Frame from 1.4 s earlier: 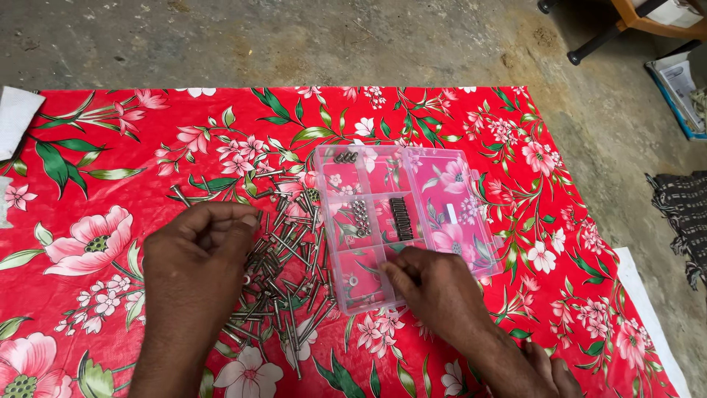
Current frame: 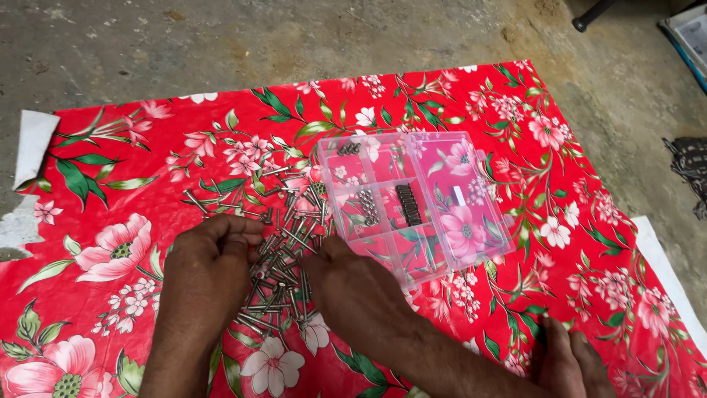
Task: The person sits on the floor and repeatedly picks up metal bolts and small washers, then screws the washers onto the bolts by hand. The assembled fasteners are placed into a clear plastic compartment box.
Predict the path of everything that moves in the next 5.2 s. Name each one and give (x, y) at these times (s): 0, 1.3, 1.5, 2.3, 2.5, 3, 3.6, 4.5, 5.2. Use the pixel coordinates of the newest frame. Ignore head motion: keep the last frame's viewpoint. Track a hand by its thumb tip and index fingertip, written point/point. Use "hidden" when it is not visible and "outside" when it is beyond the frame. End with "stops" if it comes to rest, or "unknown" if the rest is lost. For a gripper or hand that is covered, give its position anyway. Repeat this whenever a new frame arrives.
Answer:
left hand: (237, 234)/(257, 231) (258, 240)/(279, 230) (256, 238)/(278, 230) (294, 226)/(300, 221) (302, 232)/(309, 221) (330, 249)/(334, 237) (342, 256)/(344, 221) (340, 260)/(347, 226) (339, 265)/(338, 219)
right hand: (326, 291)/(306, 264) (311, 288)/(299, 255) (320, 280)/(315, 258) (309, 284)/(306, 267) (330, 262)/(319, 249) (357, 239)/(347, 228) (357, 240)/(347, 245) (354, 239)/(339, 236) (352, 245)/(348, 205)

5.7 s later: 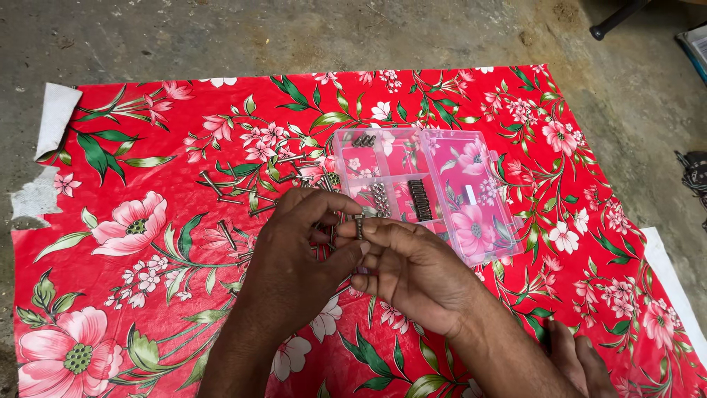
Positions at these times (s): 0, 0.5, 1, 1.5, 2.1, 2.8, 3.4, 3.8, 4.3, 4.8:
short dark metal bolt: (359, 227) (357, 226) (357, 225) (361, 218) (360, 219) (354, 218) (366, 190) (351, 143) (351, 136) hidden
left hand: (359, 250)/(355, 213) (356, 247)/(357, 211) (352, 246)/(357, 213) (345, 239)/(356, 208) (357, 233)/(358, 213) (351, 233)/(351, 214) (333, 220)/(331, 198) (330, 223)/(332, 212) stops
right hand: (370, 229)/(349, 233) (368, 227)/(350, 232) (369, 230)/(349, 234) (366, 231)/(361, 227) (361, 232)/(369, 222) (366, 228)/(364, 213) (377, 186)/(374, 183) (357, 151)/(353, 138) (352, 152)/(354, 130) (348, 146)/(357, 105)

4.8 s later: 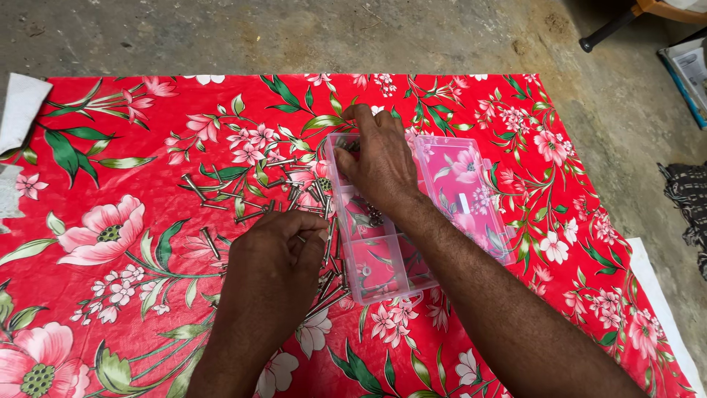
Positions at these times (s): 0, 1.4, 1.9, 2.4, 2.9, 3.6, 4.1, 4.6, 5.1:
left hand: (320, 237)/(323, 226) (205, 178)/(229, 193) (217, 184)/(233, 198) (225, 187)/(239, 196) (230, 188)/(244, 200) (253, 203)/(256, 201) (297, 228)/(295, 223) (319, 239)/(304, 208) (325, 241)/(327, 202)
right hand: (339, 156)/(350, 114) (314, 323)/(294, 296) (306, 317)/(274, 280) (316, 298)/(290, 269) (309, 296)/(299, 266) (299, 265)/(297, 255) (323, 232)/(318, 218) (331, 235)/(316, 218) (353, 217)/(335, 228)

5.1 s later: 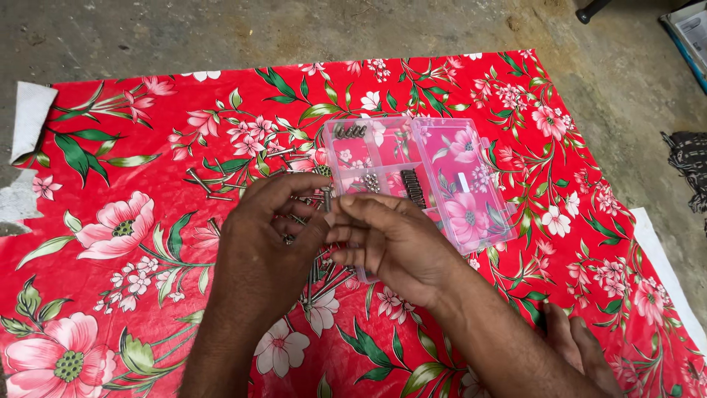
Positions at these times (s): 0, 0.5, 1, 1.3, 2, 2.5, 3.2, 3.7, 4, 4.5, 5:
short dark metal bolt: (327, 200) (335, 204) (340, 208) (339, 208) (345, 203) (338, 203) (337, 201) (334, 202) (330, 201) (339, 189) (337, 132)
left hand: (324, 222)/(324, 185) (337, 227)/(337, 190) (336, 227)/(335, 189) (338, 226)/(337, 187) (345, 221)/(343, 193) (342, 219)/(342, 193) (325, 214)/(328, 193) (327, 213)/(327, 193) (325, 213)/(325, 194) (322, 212)/(320, 188) (311, 208)/(311, 195)
right hand: (351, 198)/(334, 210) (351, 208)/(337, 209) (352, 209)/(329, 216) (355, 207)/(328, 217) (343, 214)/(340, 199) (344, 214)/(337, 200) (347, 211)/(343, 197) (347, 210)/(345, 202) (344, 211)/(343, 210) (354, 195)/(353, 188) (344, 140)/(341, 128)

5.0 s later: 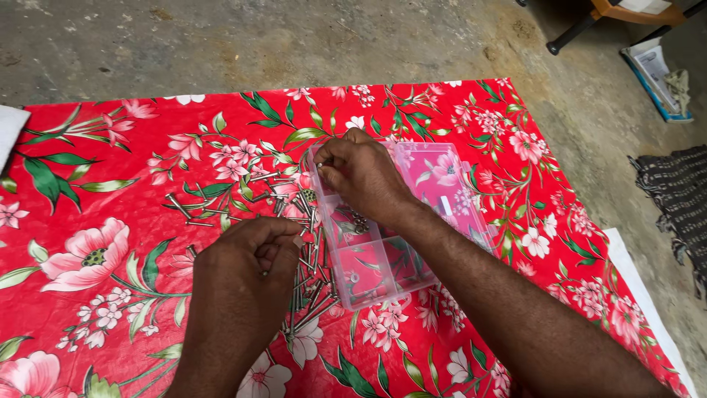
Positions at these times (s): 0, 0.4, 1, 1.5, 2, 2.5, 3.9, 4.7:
left hand: (292, 243)/(293, 229) (295, 244)/(293, 230) (293, 245)/(296, 232) (293, 246)/(296, 233) (272, 242)/(268, 237) (226, 239)/(240, 226) (223, 234)/(245, 227) (225, 239)/(247, 230)
right hand: (327, 172)/(323, 160) (323, 168)/(322, 158) (320, 172)/(317, 131) (321, 166)/(318, 129) (384, 179)/(388, 152) (382, 234)/(378, 219) (345, 263)/(313, 211) (321, 274)/(300, 230)

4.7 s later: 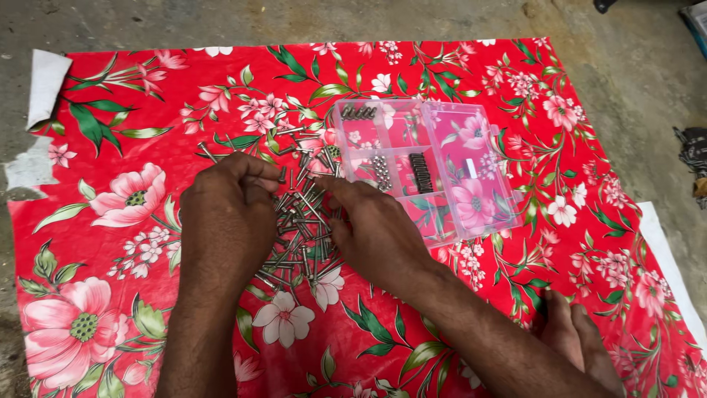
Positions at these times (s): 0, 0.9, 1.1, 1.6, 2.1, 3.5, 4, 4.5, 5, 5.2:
short dark metal bolt: hidden hidden hidden (304, 218) (334, 188) (334, 187) (331, 187) (338, 184) (330, 182) (330, 182)
left hand: (251, 182)/(271, 176) (258, 185)/(274, 179) (261, 184)/(275, 179) (276, 188)/(280, 180) (329, 219)/(333, 171) (329, 204)/(332, 168) (326, 206)/(330, 167) (334, 200)/(331, 177) (326, 189)/(332, 172) (323, 188)/(332, 171)
right hand: (340, 222)/(322, 180) (322, 229)/(317, 206) (324, 228)/(321, 210) (307, 222)/(309, 213) (340, 196)/(341, 168) (346, 191)/(325, 193) (344, 193)/(328, 193) (338, 198)/(341, 191) (339, 197)/(325, 198) (342, 194)/(325, 198)

